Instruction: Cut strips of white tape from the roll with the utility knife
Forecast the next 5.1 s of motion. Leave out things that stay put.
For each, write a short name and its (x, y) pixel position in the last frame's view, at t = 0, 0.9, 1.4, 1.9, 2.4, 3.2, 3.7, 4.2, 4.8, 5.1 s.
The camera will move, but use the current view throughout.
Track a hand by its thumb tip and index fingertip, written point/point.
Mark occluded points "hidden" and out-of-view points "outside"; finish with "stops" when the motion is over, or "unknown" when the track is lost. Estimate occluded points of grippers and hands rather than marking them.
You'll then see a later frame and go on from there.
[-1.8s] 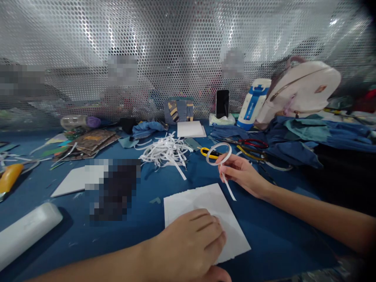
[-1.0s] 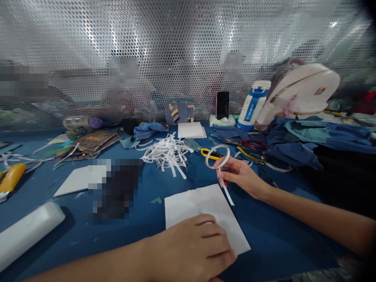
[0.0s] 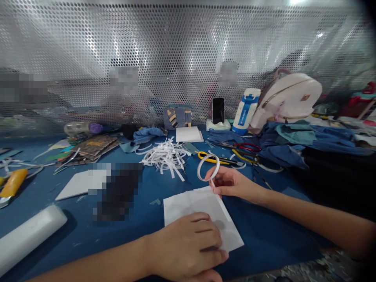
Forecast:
white tape roll: (208, 168) (208, 177) (208, 185) (208, 185) (208, 185) (207, 184) (206, 184) (206, 184) (203, 186) (198, 194)
left hand: outside/(228, 259) outside/(227, 258) outside/(228, 257) outside/(231, 255) outside/(231, 253) (226, 281)/(231, 253) (224, 278)/(231, 252) (224, 279)/(230, 252) (224, 278)/(230, 254) (223, 274)/(229, 254)
right hand: (214, 193)/(208, 181) (215, 212)/(207, 194) (217, 225)/(208, 207) (217, 225)/(208, 208) (216, 225)/(208, 208) (216, 220)/(208, 205) (214, 216)/(206, 205) (214, 213)/(207, 206) (215, 216)/(208, 205) (217, 225)/(210, 210)

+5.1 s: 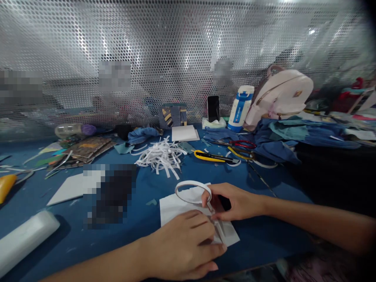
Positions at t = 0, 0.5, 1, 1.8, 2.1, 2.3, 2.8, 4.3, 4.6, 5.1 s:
white tape roll: (193, 193) (194, 192) (194, 194) (192, 197) (192, 196) (192, 194) (194, 190) (198, 178) (199, 171) (195, 171)
left hand: (219, 271)/(225, 251) (219, 271)/(225, 252) (219, 270)/(225, 252) (218, 270)/(225, 252) (221, 272)/(227, 253) (220, 274)/(228, 253) outside/(232, 262) (221, 272)/(239, 267) (220, 273)/(237, 268) (218, 274)/(233, 267)
right hand: (212, 223)/(205, 208) (211, 217)/(206, 208) (211, 221)/(205, 209) (211, 219)/(205, 210) (212, 218)/(205, 210) (211, 218)/(205, 210) (208, 204)/(205, 206) (204, 196)/(209, 196) (205, 187)/(205, 188) (200, 185)/(197, 186)

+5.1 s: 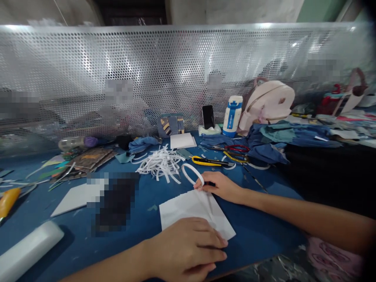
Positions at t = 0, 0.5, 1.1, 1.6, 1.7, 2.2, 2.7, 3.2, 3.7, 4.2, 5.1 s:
yellow and black utility knife: (209, 162) (209, 162) (209, 162) (209, 162) (209, 162) (209, 162) (209, 162) (209, 162) (209, 162) (210, 154) (226, 170)
left hand: (217, 268)/(230, 262) (217, 266)/(229, 260) (216, 267)/(228, 261) (203, 222)/(213, 219) (201, 218)/(210, 213) (202, 218)/(210, 215) (196, 209)/(204, 206) (193, 205)/(202, 200) (196, 208)/(201, 183) (196, 203)/(200, 182) (191, 194)/(196, 182)
right hand: (198, 189)/(195, 189) (196, 191)/(195, 191) (196, 192)/(196, 192) (197, 192)/(195, 191) (197, 191)/(195, 191) (195, 189)/(193, 188) (197, 189)/(195, 189) (196, 189)/(196, 189) (205, 173)/(200, 169) (212, 160)/(215, 156) (211, 173)/(216, 177)

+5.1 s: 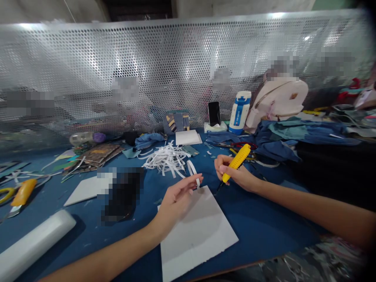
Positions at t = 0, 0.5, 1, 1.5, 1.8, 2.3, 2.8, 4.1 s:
white tape roll: (193, 173) (193, 172) (194, 172) (195, 173) (196, 174) (196, 172) (195, 174) (201, 198)
yellow and black utility knife: (234, 164) (230, 171) (228, 173) (227, 171) (228, 170) (227, 168) (229, 163) (219, 163)
left hand: (198, 188)/(203, 176) (198, 187)/(202, 174) (197, 187)/(202, 176) (195, 186)/(201, 175) (195, 186)/(202, 178) (197, 187)/(201, 174) (196, 186)/(195, 167) (213, 220)/(217, 205)
right hand: (218, 167)/(223, 172) (215, 183)/(213, 186) (212, 189)/(211, 187) (208, 185)/(209, 183) (206, 181)/(210, 182) (206, 178)/(211, 180) (210, 169)/(215, 176) (215, 204)/(212, 207)

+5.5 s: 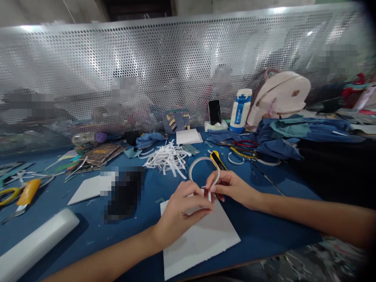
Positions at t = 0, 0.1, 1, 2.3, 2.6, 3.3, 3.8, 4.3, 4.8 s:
white tape roll: (204, 174) (206, 168) (207, 164) (201, 186) (202, 186) (201, 174) (203, 171) (206, 171) (209, 166)
large white sheet: (197, 226) (197, 226) (197, 226) (198, 202) stops
left hand: (213, 208)/(215, 212) (212, 204)/(215, 208) (204, 202)/(205, 203) (215, 238)/(218, 230) (215, 239)/(219, 230) (211, 215)/(212, 216) (207, 204)/(200, 216) (204, 200)/(196, 215) (201, 188)/(192, 205)
right hand: (209, 189)/(207, 189) (209, 184)/(209, 184) (210, 183)/(209, 178) (210, 206)/(213, 200) (210, 205)/(213, 200) (210, 197)/(209, 188) (210, 194)/(211, 186) (210, 193)/(213, 186) (210, 189)/(213, 184)

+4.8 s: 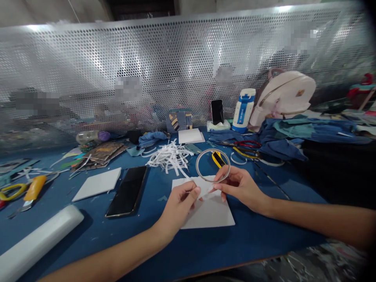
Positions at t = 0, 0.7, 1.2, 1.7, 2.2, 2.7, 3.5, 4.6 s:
white tape roll: (213, 165) (216, 165) (216, 161) (215, 162) (215, 161) (214, 161) (216, 158) (211, 162)
large white sheet: (201, 201) (201, 201) (201, 201) (201, 201) (201, 201) (201, 201) (201, 201) (196, 196)
left hand: (205, 186)/(195, 203) (202, 184)/(195, 200) (204, 187)/(203, 196) (196, 181)/(194, 198) (209, 193)/(207, 201) (199, 184)/(206, 194) (213, 232)/(217, 194) (211, 220)/(219, 197)
right hand: (213, 187)/(216, 183) (216, 188)/(218, 182) (217, 182)/(219, 176) (215, 181)/(218, 176) (216, 179)/(217, 174) (215, 179)/(217, 174) (216, 175)/(217, 171) (214, 176)/(214, 173)

